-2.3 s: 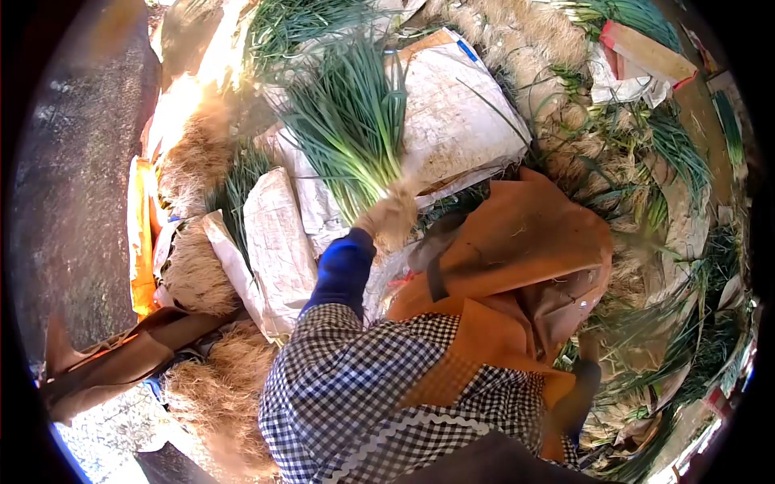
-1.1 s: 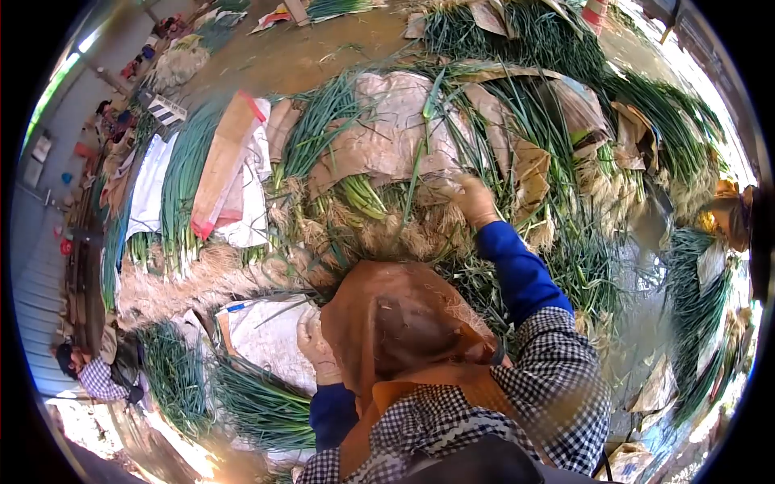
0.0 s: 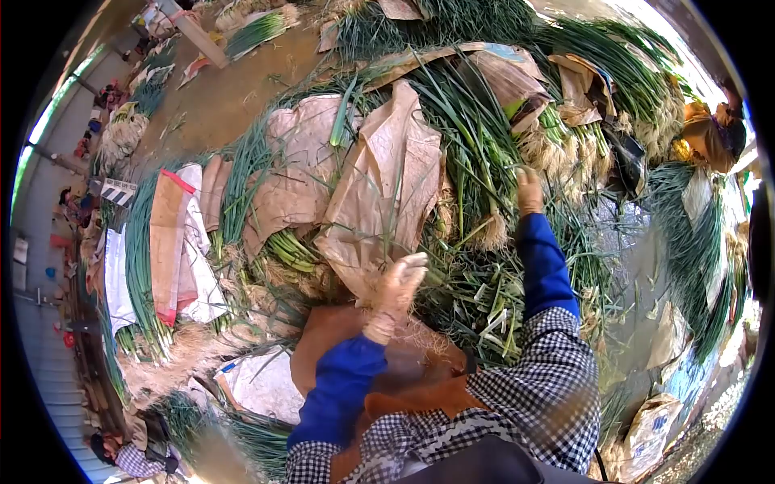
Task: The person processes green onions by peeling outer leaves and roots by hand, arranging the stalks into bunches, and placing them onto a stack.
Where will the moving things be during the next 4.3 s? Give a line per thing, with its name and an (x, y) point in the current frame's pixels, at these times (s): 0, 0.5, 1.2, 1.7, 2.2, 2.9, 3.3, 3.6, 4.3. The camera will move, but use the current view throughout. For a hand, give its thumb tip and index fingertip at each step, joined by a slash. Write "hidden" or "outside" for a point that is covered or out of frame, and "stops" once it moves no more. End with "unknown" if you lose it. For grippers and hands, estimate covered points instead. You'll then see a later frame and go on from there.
bundle of unpeeled green onions: (475, 139) (464, 120) (428, 142) (324, 205) (330, 214) stops
small bunch of green onions: hidden hidden hidden hidden (298, 247) (338, 293) (335, 293) (329, 302) (347, 304)
left hand: (421, 270)/(419, 253) (402, 212)/(412, 217) (418, 208)/(436, 207) (324, 276)/(325, 268) (353, 327)/(354, 316) (384, 334)/(393, 322) (393, 340)/(398, 327) (397, 340)/(402, 332) (410, 350)/(403, 334)
right hand: (513, 173)/(516, 167) (516, 154)/(506, 163) (433, 213)/(435, 199) (428, 237)/(428, 229) (361, 277)/(376, 263) (399, 345)/(407, 342) (423, 328)/(427, 317) (411, 330)/(418, 336) (395, 345)/(398, 333)

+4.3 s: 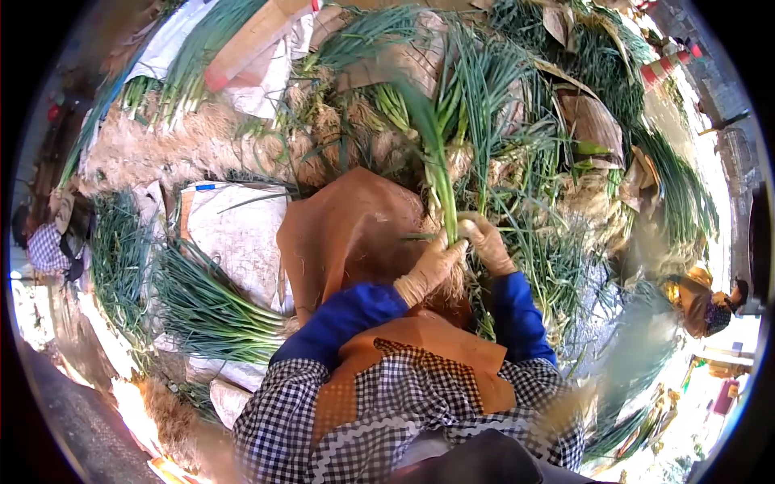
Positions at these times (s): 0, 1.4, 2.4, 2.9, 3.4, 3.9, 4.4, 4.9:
small bunch of green onions: (438, 169) (439, 173) (438, 165) (442, 184) (445, 187) (443, 184) (456, 178) (439, 175)
left hand: (461, 243)/(460, 227) (452, 242)/(446, 221) (454, 227)/(452, 222) (455, 242)/(456, 242) (458, 247)/(459, 240) (452, 243)/(451, 236) (455, 239)/(468, 245) (444, 234)/(447, 234)
right hand: (465, 225)/(463, 222) (457, 214)/(464, 221) (482, 208)/(476, 209) (548, 248)/(542, 251) (492, 212)/(497, 217) (492, 298)/(490, 303) (475, 193)/(466, 186) (496, 261)/(492, 272)

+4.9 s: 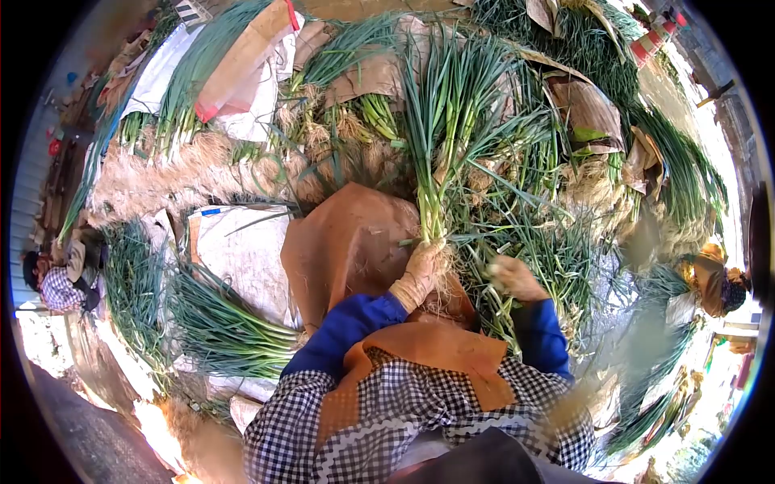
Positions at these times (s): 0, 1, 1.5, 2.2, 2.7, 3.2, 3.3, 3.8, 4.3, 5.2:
small bunch of green onions: (430, 181) (432, 185) (433, 186) (436, 188) (439, 184) (436, 187) (437, 188) (441, 189) (438, 191) (439, 201)
left hand: (441, 240)/(444, 240) (449, 246)/(453, 245) (450, 253)/(449, 244) (454, 254)/(458, 245) (457, 250)/(457, 243) (452, 248)/(453, 243) (451, 248)/(454, 244) (444, 243)/(450, 239) (449, 249)/(456, 249) (445, 257)/(454, 263)
right hand: (495, 263)/(493, 273) (536, 279)/(544, 279) (502, 280)/(500, 287) (446, 236)/(452, 244) (437, 208)/(452, 209) (553, 299)/(561, 295) (527, 271)/(529, 265) (457, 216)/(448, 216) (472, 188)/(471, 186) (466, 248)/(457, 248)

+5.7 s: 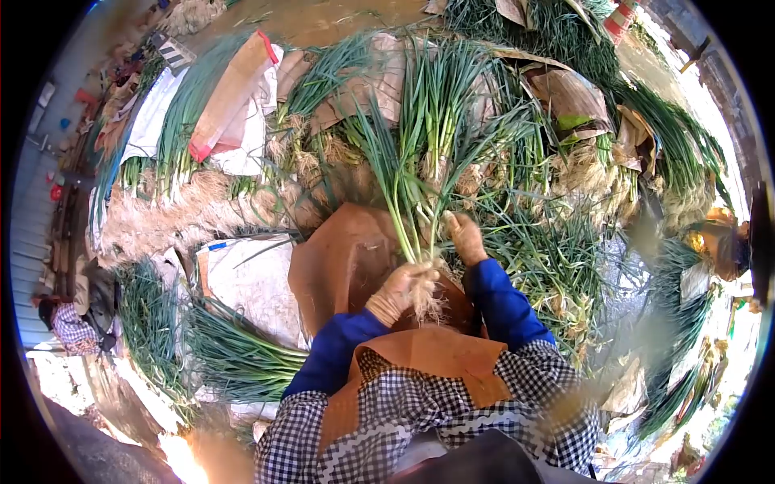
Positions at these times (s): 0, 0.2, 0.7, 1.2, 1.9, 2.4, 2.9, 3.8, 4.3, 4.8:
small bunch of green onions: (409, 208) (356, 171) (388, 220) (397, 218) (375, 209) (389, 209) (375, 205) (381, 202) (374, 205) (383, 211)
left hand: (427, 259)/(440, 251) (352, 216)/(370, 208) (430, 232)/(436, 228) (446, 249)/(450, 245) (437, 253)/(442, 249) (439, 242)/(445, 240) (436, 240)/(444, 233) (440, 242)/(442, 244) (432, 238)/(436, 236) (433, 241)/(431, 233)
right hand: (439, 220)/(445, 220) (422, 217)/(435, 214) (453, 223)/(443, 229) (450, 205)/(460, 192) (439, 209)/(453, 215) (539, 260)/(547, 260) (396, 205)/(418, 197) (444, 219)/(447, 216) (418, 221)/(422, 220) (452, 233)/(456, 224)

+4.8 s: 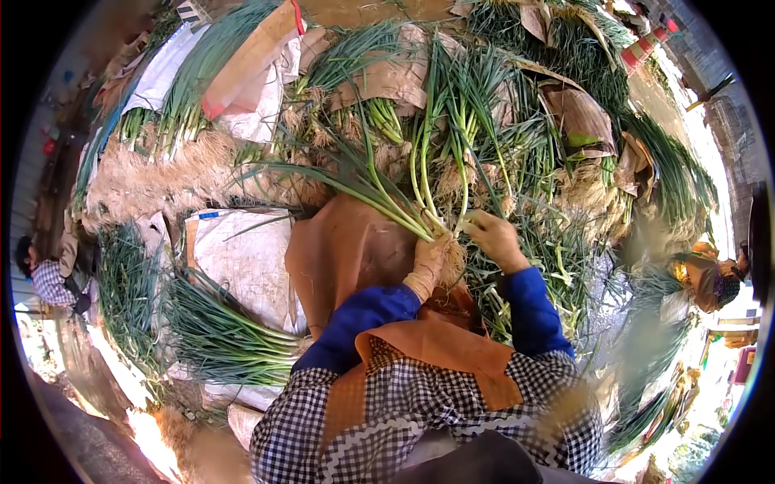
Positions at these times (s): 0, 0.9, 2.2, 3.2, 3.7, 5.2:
small bunch of green onions: (400, 196) (382, 191) (397, 198) (399, 197) (387, 192) (384, 159)
left hand: (445, 233)/(443, 225) (441, 232)/(438, 223) (435, 242)/(438, 239) (438, 237)/(442, 222) (417, 226)/(432, 217) (414, 211)/(416, 202)
right hand: (470, 226)/(473, 218) (425, 214)/(421, 204) (444, 232)/(451, 233) (501, 274)/(501, 271) (469, 206)/(465, 207) (461, 141)/(476, 142)

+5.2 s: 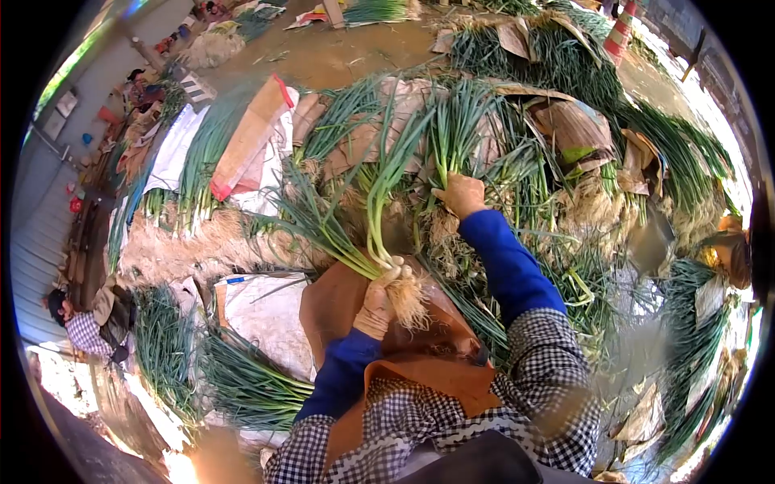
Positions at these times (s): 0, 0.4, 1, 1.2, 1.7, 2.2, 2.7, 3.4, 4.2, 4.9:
bundle of unpeeled green onions: (457, 145) (457, 145) (457, 145) (457, 145) (457, 145) (448, 162) (447, 166) hidden hidden hidden
small bunch of green onions: (361, 227) (395, 245) (394, 240) (394, 242) (382, 219) (380, 234) (382, 234) (396, 236) (390, 235) (388, 229)
left hand: (395, 271)/(397, 262) (455, 288)/(456, 285) (435, 280)/(443, 279) (435, 288)/(440, 283) (401, 275)/(409, 271) (431, 277)/(435, 265) (439, 280)/(442, 276) (422, 280)/(439, 273) (410, 274)/(427, 267) (412, 286)/(429, 277)
right hand: (441, 192)/(456, 189) (450, 262)/(460, 263) (490, 282)/(490, 271) (443, 285)/(452, 284) (527, 256)/(529, 250) (454, 241)/(456, 243) (454, 215)/(452, 212) (458, 236)/(443, 243) (435, 230)/(435, 243) (432, 214)/(426, 217)

